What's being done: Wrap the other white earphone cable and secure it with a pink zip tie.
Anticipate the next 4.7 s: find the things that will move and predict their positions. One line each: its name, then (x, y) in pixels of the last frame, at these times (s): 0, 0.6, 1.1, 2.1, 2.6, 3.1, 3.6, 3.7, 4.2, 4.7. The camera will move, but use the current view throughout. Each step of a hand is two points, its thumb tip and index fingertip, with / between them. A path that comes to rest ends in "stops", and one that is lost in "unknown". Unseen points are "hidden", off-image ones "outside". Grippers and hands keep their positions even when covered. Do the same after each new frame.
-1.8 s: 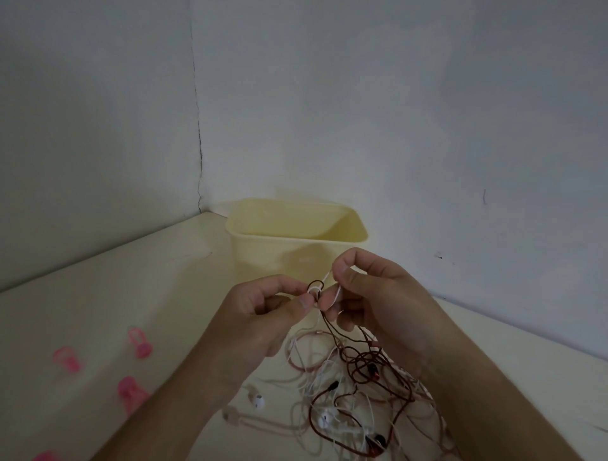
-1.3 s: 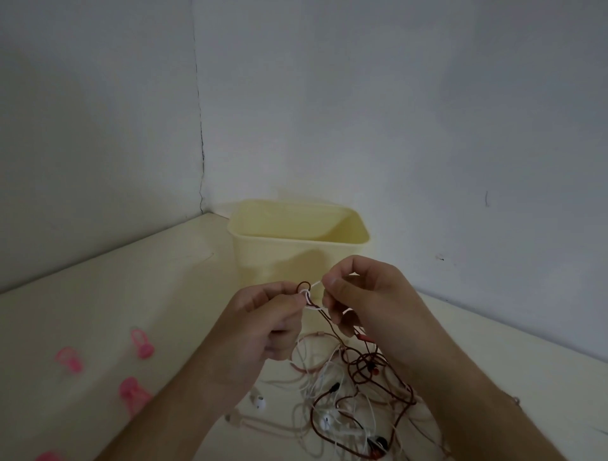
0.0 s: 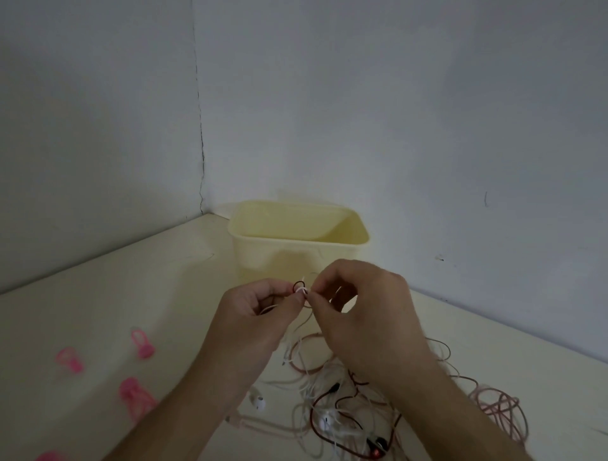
white earphones: (302, 293) (304, 303) (302, 299) (305, 296) (319, 303) (317, 299) (318, 297) (316, 298) (323, 316) (301, 330)
dark red earphones: (350, 394) (343, 406) (360, 382) (364, 384) (363, 384) (362, 383) (363, 385) (363, 385) (362, 384) (356, 407)
left hand: (298, 293)/(305, 296) (309, 303)/(314, 304) (298, 292)/(300, 299) (299, 292)/(303, 303) (315, 303)/(311, 317) (307, 304)/(306, 315) (305, 303)/(302, 317) (304, 303)/(301, 318) (310, 301)/(307, 305) (299, 284)/(302, 277)
right hand: (313, 295)/(315, 302) (314, 304)/(318, 310) (335, 285)/(333, 290) (323, 305)/(318, 290) (331, 287)/(327, 302) (347, 265)/(363, 289) (341, 280)/(363, 298) (347, 277)/(364, 295) (375, 265)/(343, 280) (339, 346)/(301, 362)

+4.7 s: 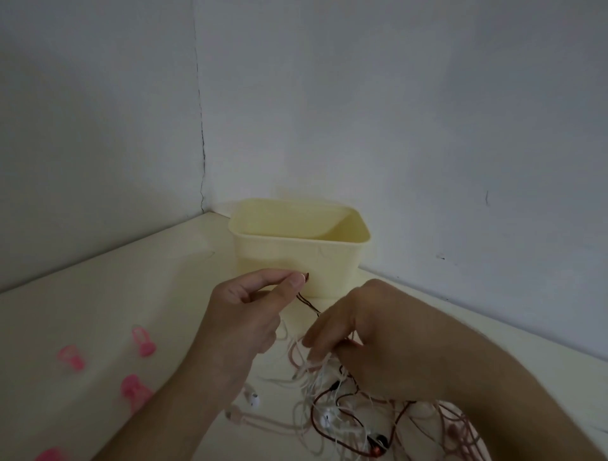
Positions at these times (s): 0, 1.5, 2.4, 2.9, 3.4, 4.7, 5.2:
white earphones: (302, 328) (289, 305) (300, 296) (288, 315) (311, 297) (299, 290) (301, 294)
left hand: (300, 282)/(303, 275) (289, 271)/(265, 307) (288, 285)/(284, 308) (284, 288)/(306, 295) (306, 294)/(314, 314) (294, 286)/(309, 269) (293, 302)/(318, 289)
right hand: (340, 344)/(301, 360) (358, 301)/(350, 263) (348, 269)/(335, 284) (294, 331)/(280, 333) (325, 287)/(333, 294) (311, 310)/(313, 327) (304, 290)/(323, 338)

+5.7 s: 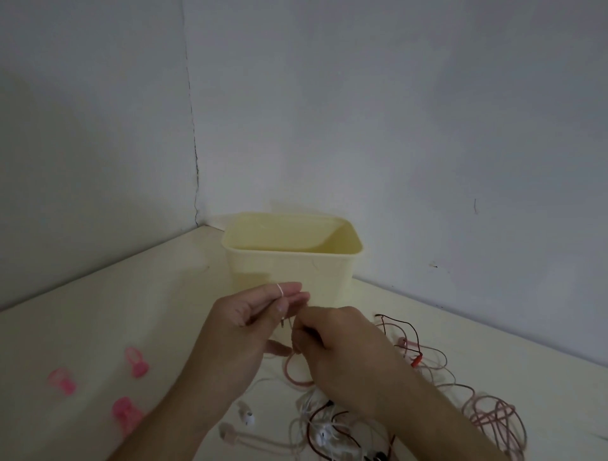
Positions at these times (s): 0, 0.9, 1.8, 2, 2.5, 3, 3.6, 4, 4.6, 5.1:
white earphones: (283, 302) (267, 286) (278, 295) (276, 291) (293, 302) (301, 328) (299, 333) (281, 283) (296, 312) (298, 317)
left hand: (281, 304)/(298, 289) (268, 287)/(278, 266) (271, 293)/(290, 277) (276, 296)/(290, 279) (294, 305)/(311, 292) (294, 308)/(318, 331) (305, 304)/(316, 341) (268, 285)/(292, 268) (291, 303)/(320, 316) (296, 301)/(312, 327)
right hand: (298, 330)/(303, 342) (293, 329)/(292, 357) (296, 320)/(296, 348) (287, 330)/(293, 357) (310, 306)/(315, 336) (323, 294)/(331, 318) (315, 298)/(325, 323) (303, 317)/(304, 340) (318, 298)/(321, 323) (301, 318)/(308, 342)

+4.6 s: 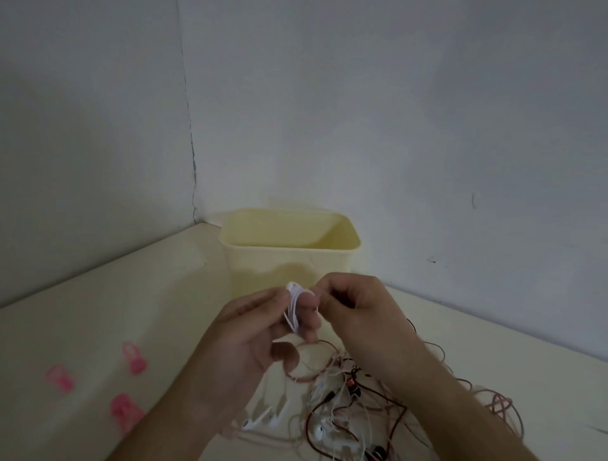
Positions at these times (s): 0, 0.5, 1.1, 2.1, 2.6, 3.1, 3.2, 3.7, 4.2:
white earphones: (293, 307) (295, 312) (277, 291) (296, 305) (289, 304) (288, 307) (288, 307) (297, 309) (296, 305)
white earphones: (324, 422) (324, 422) (330, 412) (328, 392) (291, 417) stops
left hand: (288, 298)/(317, 311) (293, 296)/(309, 323) (264, 280)/(298, 287) (289, 301)/(297, 330) (287, 293)/(274, 329) (289, 290)/(287, 323) (285, 290)/(283, 326) (286, 293)/(293, 319) (288, 300)/(299, 295)
right hand: (315, 293)/(318, 318) (298, 313)/(305, 337) (301, 301)/(297, 325) (303, 306)/(300, 291) (323, 297)/(308, 286) (285, 310)/(274, 328) (282, 313)/(272, 322) (299, 307)/(295, 308) (307, 305)/(304, 307)

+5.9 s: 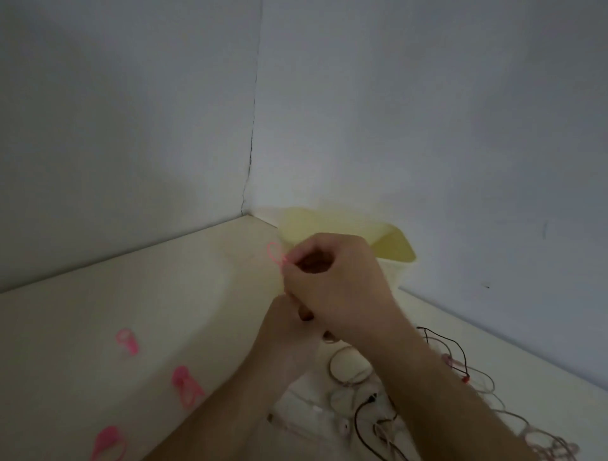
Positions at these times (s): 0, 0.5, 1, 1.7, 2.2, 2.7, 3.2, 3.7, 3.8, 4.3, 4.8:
white earphones: hidden (348, 315) (344, 324) (337, 334) (342, 341) (341, 346) (340, 346) (344, 344) (346, 342) (360, 347) (369, 340)
pink zip tie: (279, 257) (379, 291) (385, 278) (359, 299) (354, 316) (357, 324) (360, 324) (364, 318) (364, 318) (372, 322) (376, 327)
left hand: (326, 324)/(336, 321) (336, 307)/(339, 295) (334, 310)/(342, 305) (340, 313)/(344, 312) (346, 322)/(349, 319) (347, 321)/(351, 320) (347, 320)/(350, 320) (348, 321)/(351, 316) (346, 320)/(350, 315) (356, 323)/(363, 321) (361, 323)/(372, 317)
right hand: (279, 258)/(290, 272) (379, 290)/(388, 294) (397, 280)/(377, 280) (372, 299)/(357, 305) (376, 319)/(357, 321) (346, 328)/(352, 331) (350, 325)/(356, 332) (353, 318)/(364, 325) (356, 319)/(369, 325) (373, 306)/(372, 311) (370, 309)/(374, 303)

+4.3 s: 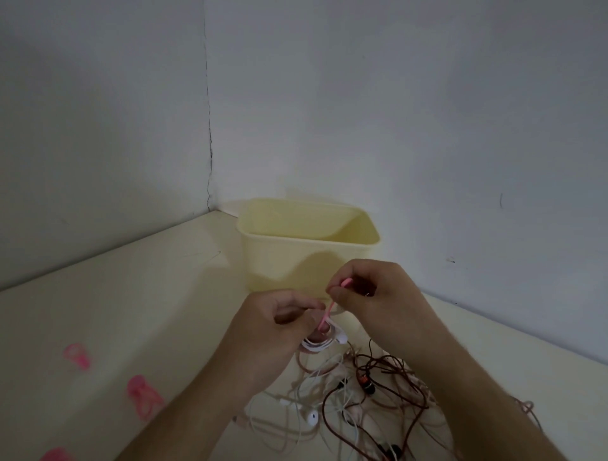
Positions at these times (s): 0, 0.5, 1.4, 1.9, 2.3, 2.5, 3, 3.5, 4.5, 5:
white earphones: (322, 336) (331, 327) (325, 321) (322, 313) (319, 309) (318, 307) (320, 305) (320, 306) (309, 309) (304, 309)
pink zip tie: (329, 309) (332, 314) (331, 315) (329, 309) (324, 309) (322, 306) (326, 301) (325, 304) (320, 296) (317, 294)
left hand: (318, 311)/(325, 309) (321, 311)/(331, 303) (329, 324)/(331, 307) (320, 317)/(329, 302) (312, 310)/(329, 299) (310, 307)/(326, 296) (324, 320)/(331, 296) (315, 317)/(331, 294) (319, 302)/(320, 303) (308, 306)/(301, 303)
right hand: (335, 292)/(333, 298) (332, 295)/(337, 288) (325, 323)/(323, 322) (327, 316)/(326, 320) (323, 311)/(326, 320) (325, 311)/(321, 318) (323, 307)/(326, 307) (326, 305)/(326, 303) (315, 299)/(311, 295) (318, 294)/(315, 295)

